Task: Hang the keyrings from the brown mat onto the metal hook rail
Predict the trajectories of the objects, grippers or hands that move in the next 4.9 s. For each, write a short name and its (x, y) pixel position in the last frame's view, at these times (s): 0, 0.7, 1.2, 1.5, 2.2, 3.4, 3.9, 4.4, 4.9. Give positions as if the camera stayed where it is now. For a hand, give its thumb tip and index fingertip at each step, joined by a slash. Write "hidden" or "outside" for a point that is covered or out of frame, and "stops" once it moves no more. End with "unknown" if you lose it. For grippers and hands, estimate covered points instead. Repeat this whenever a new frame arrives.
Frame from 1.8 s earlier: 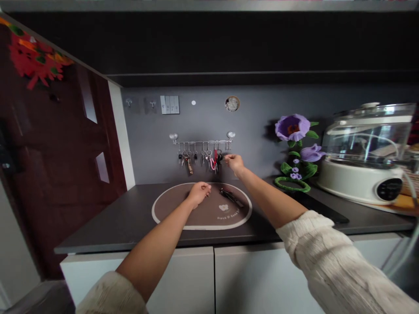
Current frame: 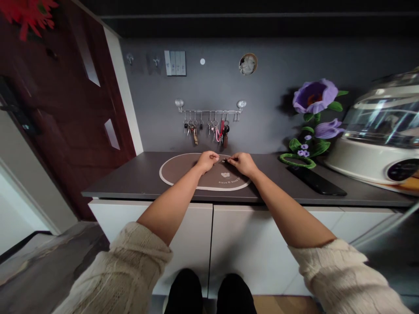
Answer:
keyring with black-headed key: (226, 161) (227, 157) (226, 158) (223, 159) (222, 156) (233, 148) (238, 131) stops
right hand: (228, 161)/(227, 162) (230, 153)/(230, 154) (230, 152)/(229, 152) (229, 154)/(229, 152) (225, 156)/(225, 153) (234, 141)/(234, 145) (239, 122)/(239, 123) (239, 119)/(239, 119) (236, 123)/(236, 124)

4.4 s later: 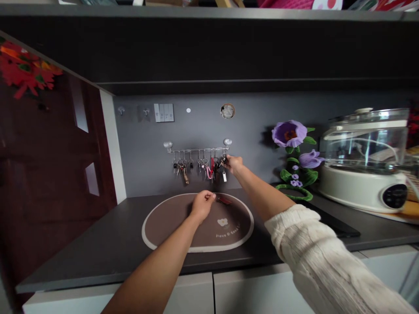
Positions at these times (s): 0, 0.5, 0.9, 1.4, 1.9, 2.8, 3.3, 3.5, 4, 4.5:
keyring with red tag: (224, 201) (224, 201) (224, 201) (224, 201) (222, 199) (220, 201) (216, 201) (215, 200) (215, 197) (219, 191)
left hand: (215, 195)/(215, 197) (215, 195)/(215, 198) (214, 195)/(214, 197) (212, 195)/(213, 197) (208, 197)/(209, 197) (209, 200)/(211, 199) (211, 196)/(213, 196) (212, 194)/(213, 194) (212, 192)/(213, 192) (214, 189)/(214, 189)
right hand: (226, 155)/(226, 155) (224, 159)/(224, 160) (225, 163)/(225, 162) (229, 171)/(228, 168) (222, 192)/(221, 194) (218, 199)/(220, 201) (215, 196)/(216, 198) (215, 193)/(215, 196) (215, 192)/(216, 194) (220, 187)/(221, 191)

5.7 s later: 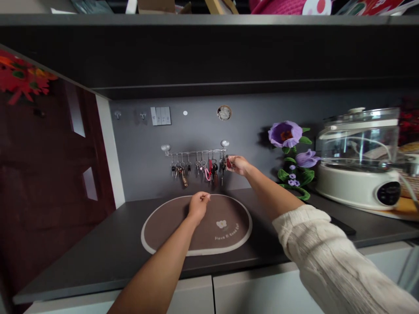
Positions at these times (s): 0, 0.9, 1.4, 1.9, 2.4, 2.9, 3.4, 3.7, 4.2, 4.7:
keyring with dark fob and strap: (215, 169) (215, 169) (215, 169) (215, 169) (215, 169) (215, 169) (214, 165) (214, 164) (216, 164) (220, 158)
keyring with black-headed key: (222, 167) (222, 167) (222, 167) (222, 167) (222, 167) (222, 167) (220, 163) (219, 163) (222, 162) (225, 156)
keyring with red tag: (229, 163) (228, 168) (224, 167) (224, 167) (224, 167) (224, 167) (222, 161) (222, 162) (223, 162) (226, 155)
keyring with brown strap: (184, 177) (184, 177) (184, 177) (184, 177) (184, 177) (184, 177) (188, 169) (190, 171) (185, 169) (188, 160)
bunch of black-headed keys: (174, 170) (174, 170) (174, 170) (174, 170) (174, 170) (174, 170) (179, 167) (179, 166) (177, 162) (182, 149)
left hand: (209, 195)/(211, 197) (207, 195)/(209, 196) (206, 193)/(204, 189) (193, 222)/(176, 187) (188, 223)/(169, 192) (185, 174)/(168, 168) (194, 165)/(179, 166) (188, 163)/(179, 164) (182, 158)/(177, 157) (188, 149)/(184, 145)
right hand: (228, 160)/(227, 159) (227, 166)/(226, 165) (225, 178)/(224, 176) (213, 215)/(223, 182) (215, 216)/(221, 186) (218, 170)/(234, 160) (202, 167)/(226, 162) (206, 164)/(225, 160) (213, 162)/(222, 159) (216, 158)/(225, 155)

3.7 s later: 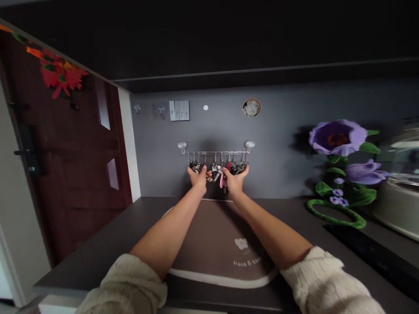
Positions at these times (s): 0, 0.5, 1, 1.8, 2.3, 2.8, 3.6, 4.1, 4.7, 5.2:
keyring with dark fob and strap: (234, 168) (237, 169) (242, 162) (237, 210) (237, 228) stops
keyring with black-headed key: (241, 167) (244, 167) (248, 160) (239, 215) hidden hidden hidden hidden hidden hidden
keyring with red tag: (244, 167) (247, 167) (251, 160) hidden hidden hidden hidden hidden hidden hidden
keyring with brown strap: (206, 174) (201, 170) (206, 161) (198, 205) hidden hidden hidden hidden hidden (183, 218)
keyring with pink loop: (221, 178) (221, 178) (221, 178) (221, 178) (221, 171) (217, 169) (210, 229) stops
keyring with red strap: (228, 167) (233, 169) (235, 163) (236, 210) (231, 215) (231, 215) (231, 215) hidden hidden hidden
bunch of black-headed keys: (195, 167) (193, 162) (200, 148) (195, 196) (196, 217) (195, 216) (193, 221) stops
left hand: (205, 165)/(195, 164) (199, 159)/(193, 158) (207, 149)/(203, 144) (203, 194)/(199, 192) (195, 208)/(188, 210) (196, 210)/(190, 211) (192, 207)/(187, 207) (169, 189)/(167, 218) (185, 190)/(181, 197) (186, 206)/(187, 207)
right hand: (225, 167)/(247, 164) (233, 166)/(244, 163) (238, 162)/(249, 159) (230, 208)/(234, 208) (211, 175)/(228, 172) (216, 161)/(216, 165) (201, 220)/(207, 218) (246, 193)/(248, 222) (211, 188)/(212, 199) (199, 202)/(197, 203)

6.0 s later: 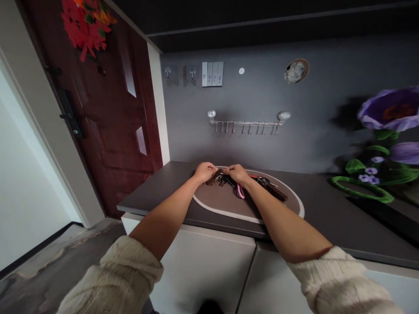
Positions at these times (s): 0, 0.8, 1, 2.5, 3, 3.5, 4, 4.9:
keyring with brown strap: (215, 179) (216, 175) (218, 172) (213, 170) (212, 168) (211, 148) (210, 142) (212, 144)
left hand: (218, 170)/(218, 171) (220, 168)/(221, 163) (219, 165)/(220, 161) (219, 158)/(219, 158) (219, 155)/(219, 155) (202, 149)/(205, 152) stops
right hand: (223, 172)/(223, 174) (224, 166)/(222, 167) (224, 164)/(222, 165) (224, 157)/(223, 159) (222, 156)/(222, 157) (218, 136)/(218, 138) (218, 132)/(218, 132) (219, 138)/(219, 138)

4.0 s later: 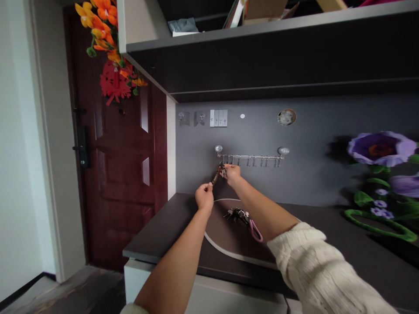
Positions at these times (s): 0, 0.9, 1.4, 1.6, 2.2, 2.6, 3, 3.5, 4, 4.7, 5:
small keyring with silver keys: (227, 215) (227, 215) (227, 215) (227, 215) (228, 215) (226, 212) (224, 209) (227, 203) (230, 203) (232, 203) (234, 203)
left hand: (211, 183)/(213, 187) (211, 184)/(212, 187) (217, 191)/(218, 191) (223, 198)/(223, 198) (228, 214)/(225, 216) unknown
right hand: (224, 165)/(224, 165) (225, 170)/(225, 171) (232, 180)/(231, 178) (234, 193)/(232, 192) (237, 203)/(234, 204) (237, 204)/(234, 204) (236, 203)/(234, 204) (236, 203)/(233, 203) (232, 201)/(230, 198) (233, 201)/(231, 200) (236, 198)/(235, 198)

